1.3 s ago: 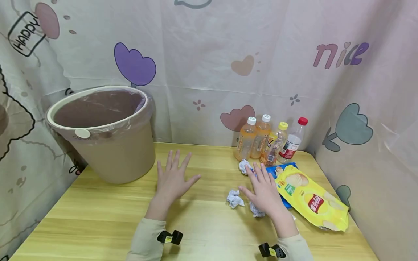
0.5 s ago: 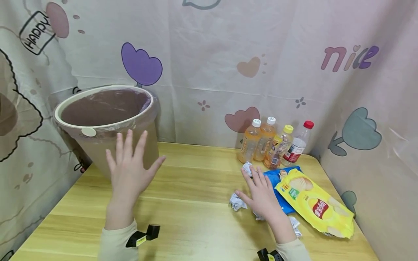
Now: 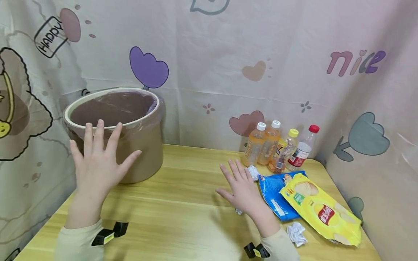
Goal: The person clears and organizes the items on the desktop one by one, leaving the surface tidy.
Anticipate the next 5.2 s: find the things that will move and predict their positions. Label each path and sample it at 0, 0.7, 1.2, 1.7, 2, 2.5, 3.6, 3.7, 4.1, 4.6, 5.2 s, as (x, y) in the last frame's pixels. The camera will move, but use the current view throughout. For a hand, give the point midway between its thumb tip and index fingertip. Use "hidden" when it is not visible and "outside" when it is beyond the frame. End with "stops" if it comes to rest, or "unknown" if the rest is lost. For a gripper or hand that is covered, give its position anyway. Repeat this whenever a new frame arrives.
beige trash bin with plastic liner: (121, 136) (121, 136) (121, 136) (121, 136) (119, 136) (119, 136) (126, 134) (128, 134) (134, 135) (148, 137) (167, 139)
left hand: (123, 140) (97, 123) (93, 121) (92, 126) (85, 132) (82, 136) (89, 136) (92, 137) (97, 138) (111, 139) (133, 139)

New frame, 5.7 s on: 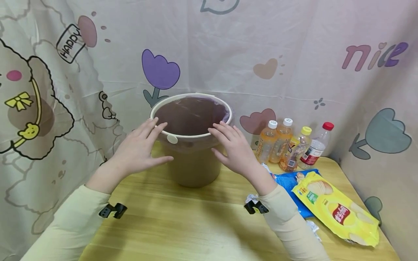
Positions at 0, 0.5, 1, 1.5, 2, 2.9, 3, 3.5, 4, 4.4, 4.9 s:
beige trash bin with plastic liner: (192, 140) (207, 142) (216, 143) stops
left hand: (163, 140) (181, 144) (192, 146) stops
right hand: (206, 140) (224, 143) (235, 144) (236, 143) (246, 153) (273, 195) (274, 198) (271, 211) (272, 217) (270, 218) (271, 214)

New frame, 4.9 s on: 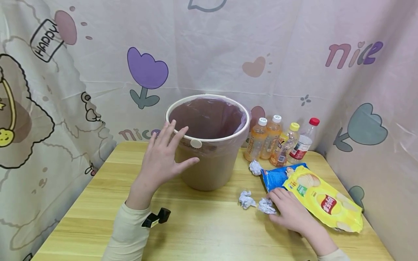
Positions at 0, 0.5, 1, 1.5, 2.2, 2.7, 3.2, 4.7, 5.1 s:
crumpled white paper ball: (266, 207) (263, 211) (264, 205) (267, 192) (269, 165) (260, 144) (241, 124) (216, 112) (217, 131)
right hand: (264, 209) (263, 212) (265, 206) (270, 191) (273, 162) (265, 139) (246, 118) (219, 109) (216, 108)

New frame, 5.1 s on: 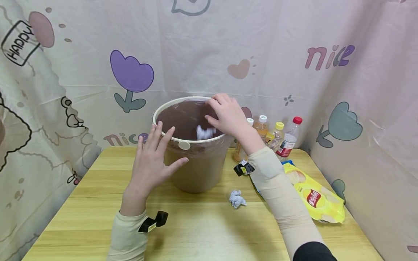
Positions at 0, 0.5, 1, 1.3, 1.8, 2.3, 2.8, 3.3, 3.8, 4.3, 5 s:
crumpled white paper ball: (288, 218) (288, 218) (288, 218) (288, 218) (288, 218) (288, 218) (288, 218) (289, 217) (288, 220) (286, 220) (273, 205)
right hand: (203, 110) (225, 116) (262, 137) (284, 151) (296, 171) (293, 195) (287, 217) (286, 222) (284, 224) (281, 225) (269, 208)

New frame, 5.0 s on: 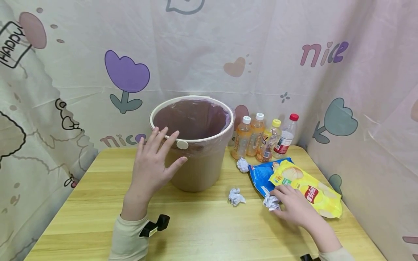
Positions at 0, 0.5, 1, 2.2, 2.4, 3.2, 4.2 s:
crumpled white paper ball: (272, 202) (263, 188) (254, 169) (224, 115) (219, 112) (206, 116) hidden
right hand: (268, 205) (259, 191) (251, 171) (220, 115) (213, 113) (201, 117) (212, 119)

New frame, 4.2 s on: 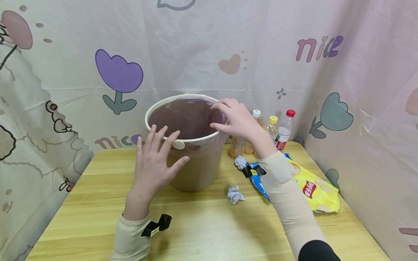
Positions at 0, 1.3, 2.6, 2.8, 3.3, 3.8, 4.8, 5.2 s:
crumpled white paper ball: (235, 194) (235, 194) (234, 194) (234, 195) (233, 197) (233, 197) (225, 201) (225, 202)
right hand: (207, 118) (233, 157) (229, 195) (229, 196) (231, 199) (231, 200) (226, 200) (220, 203)

